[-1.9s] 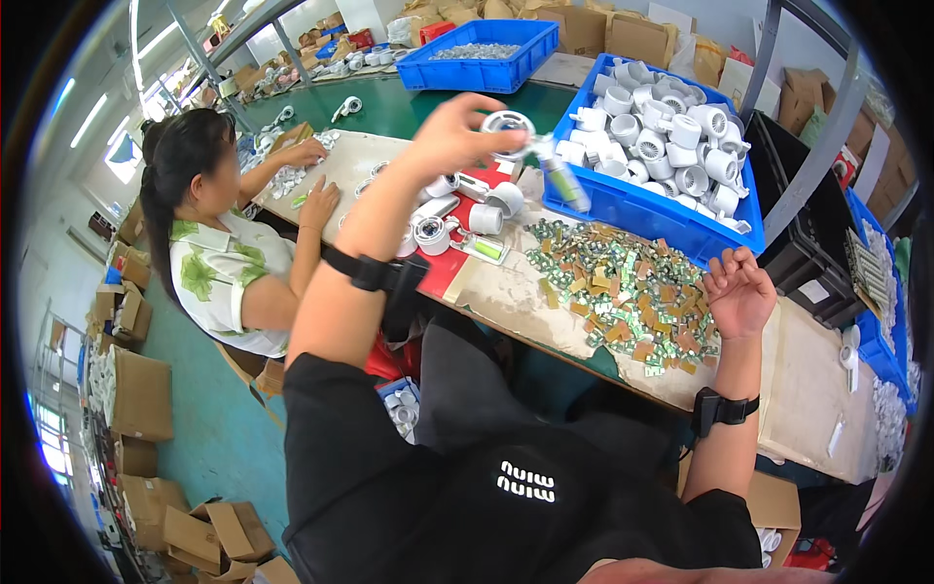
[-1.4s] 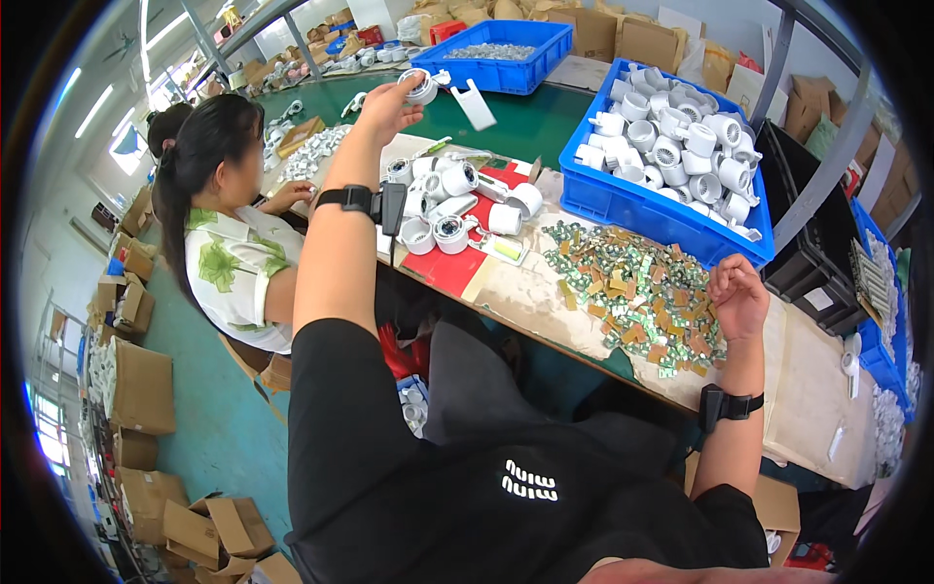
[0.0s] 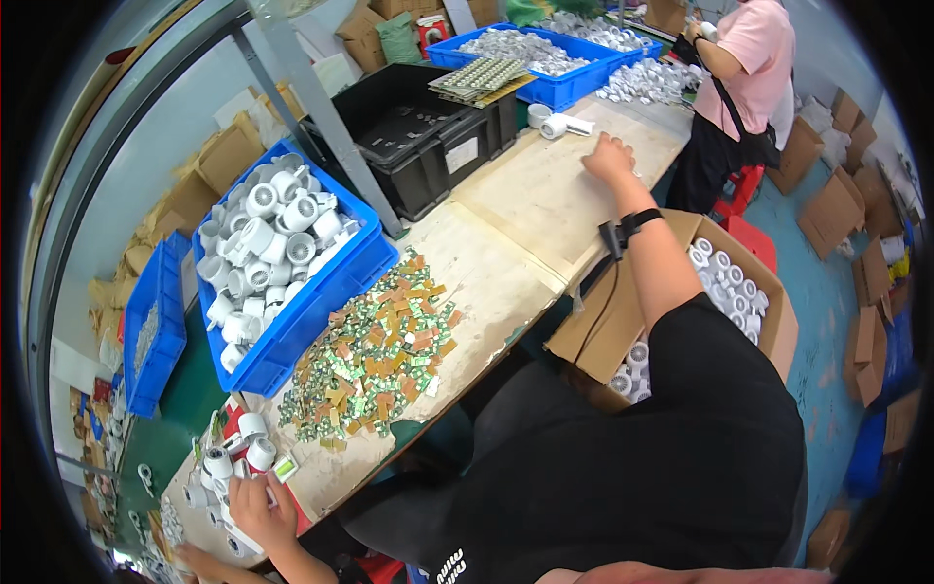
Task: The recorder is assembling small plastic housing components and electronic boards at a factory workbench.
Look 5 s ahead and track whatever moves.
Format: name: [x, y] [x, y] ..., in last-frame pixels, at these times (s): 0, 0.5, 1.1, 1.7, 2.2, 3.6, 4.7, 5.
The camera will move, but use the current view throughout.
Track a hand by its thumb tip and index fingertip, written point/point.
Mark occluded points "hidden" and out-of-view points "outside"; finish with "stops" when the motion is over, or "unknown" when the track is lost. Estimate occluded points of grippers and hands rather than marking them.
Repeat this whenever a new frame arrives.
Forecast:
white fan body with round cap: [555, 124] [540, 126] [436, 174] [315, 322] [312, 306] [309, 318] [307, 326] [305, 327]
left hand: [265, 476]/[266, 486] [330, 475]/[328, 483] [365, 436]/[342, 421] [314, 319]/[304, 297] [326, 332]/[291, 287] [344, 324]/[298, 297] [346, 326]/[276, 305] [347, 328]/[273, 304]
right hand: [585, 159]/[602, 135] [534, 142]/[554, 118] [474, 169]/[458, 141] [345, 268]/[321, 293] [338, 292]/[332, 267] [334, 310]/[326, 278] [332, 324]/[316, 291] [329, 326]/[311, 292]

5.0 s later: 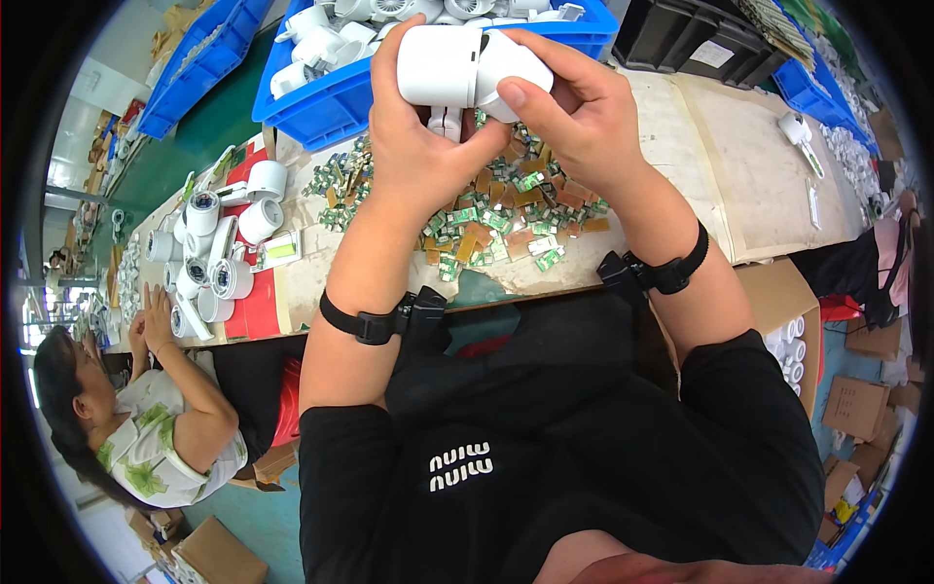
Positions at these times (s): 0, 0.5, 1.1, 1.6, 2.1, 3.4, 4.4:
white fan body with round cap: [468, 72] [473, 74] [479, 79] [491, 56] [437, 39] [240, 141] [219, 177]
white fan body with round cap: [797, 134] [797, 134] [797, 134] [797, 134] [797, 134] [797, 134] [776, 120]
left hand: [509, 116]/[422, 20] [513, 121]/[413, 29] [529, 120]/[461, 29] [538, 112]/[449, 34] [457, 70]/[380, 23] [248, 152]/[209, 147] [473, 389]/[461, 376]
right hand: [502, 95]/[496, 38] [513, 79]/[495, 42] [525, 54]/[502, 88] [530, 76]/[519, 40] [517, 80]/[514, 36] [476, 91]/[479, 75] [790, 148]/[790, 140]

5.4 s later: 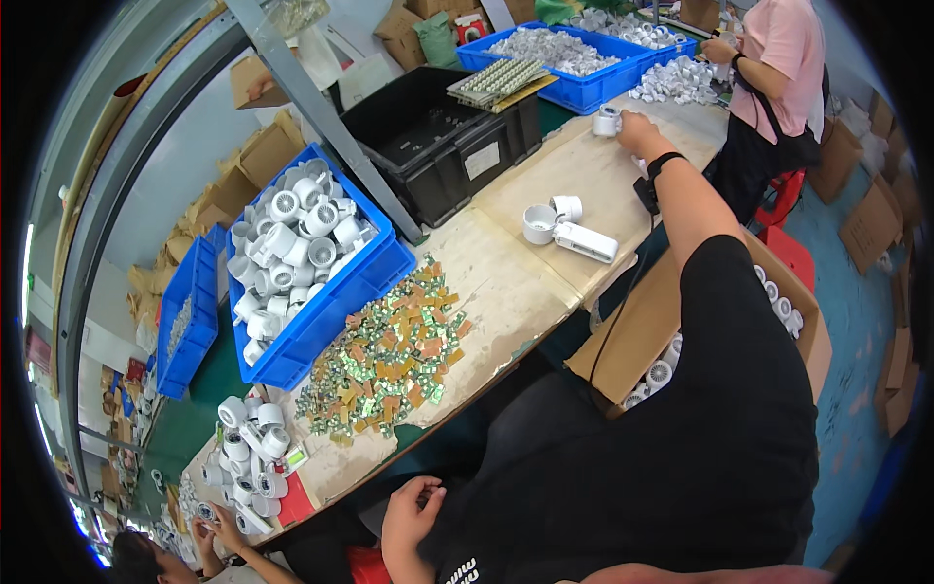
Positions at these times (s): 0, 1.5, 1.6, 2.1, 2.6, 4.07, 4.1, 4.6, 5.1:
white fan body with round cap: [562, 226] [459, 248] [392, 329] [290, 441] [278, 413] [257, 452] [257, 452] [257, 452] hidden
white fan body with round cap: [609, 123] [453, 239] [369, 330] [266, 433] [246, 385] [252, 398] stops
flat white plastic handle cover: [647, 184] [647, 184] [647, 184] [647, 184] [647, 184] [522, 244] [476, 276] [279, 374] [204, 341]
left hand: [445, 491]/[439, 482] [447, 477]/[436, 460] [427, 459]/[399, 432] [284, 428]/[273, 422] [249, 385]/[225, 401] [382, 402]/[349, 381] [400, 401]/[363, 376] [318, 359]/[309, 371] [212, 348]/[207, 351]
right hand: [627, 135]/[625, 118] [489, 300]/[474, 254] [423, 370]/[392, 343] [343, 374]/[321, 362] [372, 293]/[366, 291] [578, 230]/[567, 223] [535, 258]/[515, 250] [357, 287]/[342, 277] [374, 306]/[369, 306]

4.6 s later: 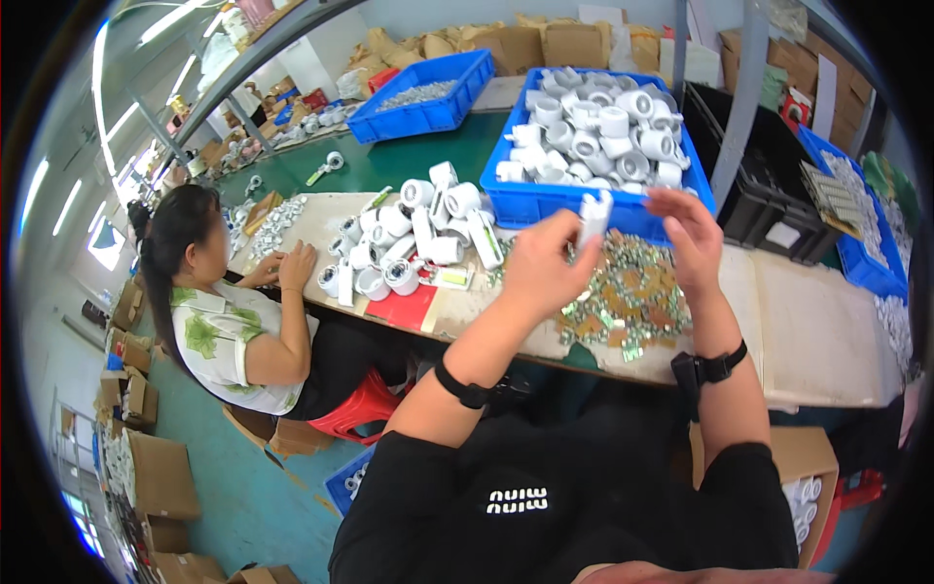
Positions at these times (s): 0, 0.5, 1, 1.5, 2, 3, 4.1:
flat white plastic handle cover: [593, 220] [453, 121] hidden hidden hidden hidden hidden
handful of white round fan housings: hidden hidden hidden hidden hidden [729, 515] [777, 462]
handful of white round fan housings: hidden hidden hidden hidden [809, 509] [758, 541] [787, 540]
left hand: [595, 238]/[576, 238] [451, 134]/[442, 132] [539, 129]/[528, 116] [562, 164]/[555, 147] [600, 474]/[592, 459] [687, 544]/[725, 539] [757, 491]/[777, 469]
right hand: [666, 224]/[662, 205] [646, 245]/[644, 241] [638, 244]/[637, 241] [633, 240]/[635, 237] [832, 377]/[837, 368] [719, 555]/[758, 539] [773, 545]/[794, 531]

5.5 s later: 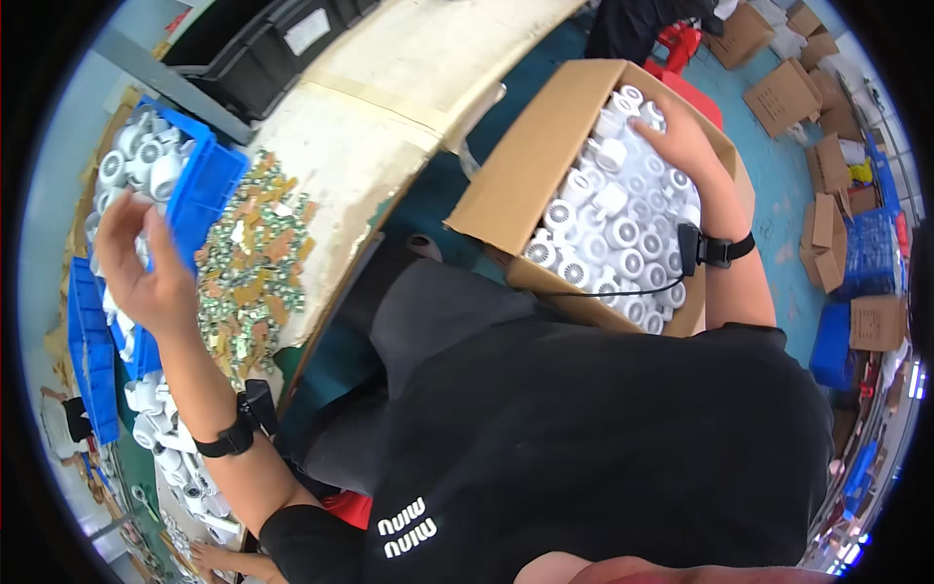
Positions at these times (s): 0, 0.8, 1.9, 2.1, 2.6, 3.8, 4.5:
handful of white round fan housings: hidden [592, 188] [76, 280] [111, 290] [101, 294] hidden hidden
handful of white round fan housings: [642, 117] [657, 190] [615, 85] [279, 44] [118, 189] hidden hidden
left hand: [156, 220]/[134, 201] [610, 235]/[597, 201] [113, 236]/[86, 243] [129, 273]/[112, 268] [117, 277]/[109, 277] [580, 244]/[584, 227] [591, 278]/[582, 242]
right hand: [626, 133]/[635, 101] [647, 213]/[650, 180] [676, 85]/[608, 64] [311, 15]/[268, 29] [137, 217]/[108, 188] [603, 278]/[616, 235] [616, 310]/[594, 268]

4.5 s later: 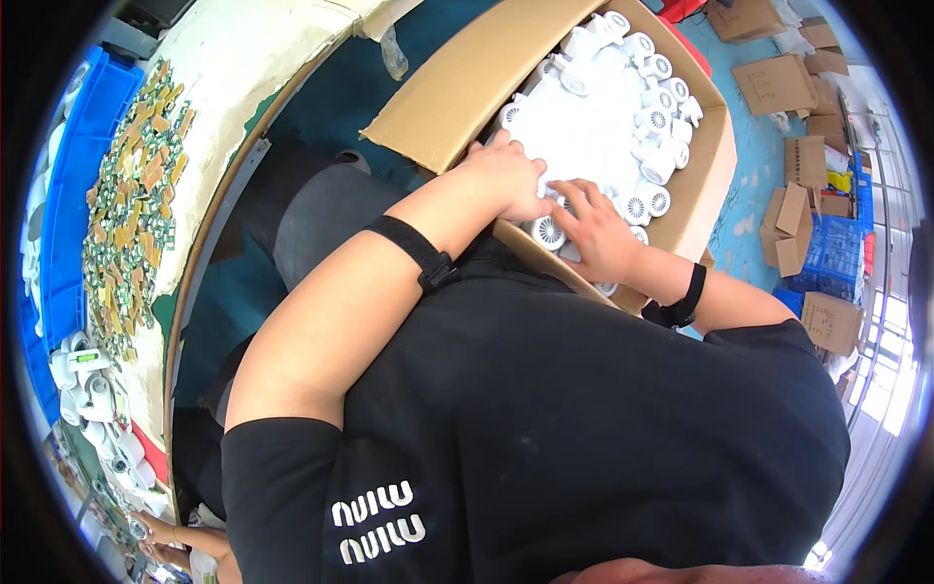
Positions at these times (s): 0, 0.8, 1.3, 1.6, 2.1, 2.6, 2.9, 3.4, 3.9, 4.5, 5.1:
handful of white round fan housings: [511, 146] [516, 120] [392, 111] hidden hidden hidden hidden hidden hidden hidden hidden
handful of white round fan housings: [562, 222] [611, 225] [629, 231] [643, 145] hidden hidden hidden hidden hidden hidden hidden
white round fan housing: hidden hidden hidden hidden hidden hidden hidden hidden [149, 194] [114, 205] [101, 178]
left hand: [537, 210]/[532, 167] [510, 176]/[522, 140] [403, 166]/[379, 49] unknown
right hand: [562, 252]/[543, 199] [600, 236]/[601, 194] [598, 228]/[598, 223] [622, 150]/[611, 136] unknown

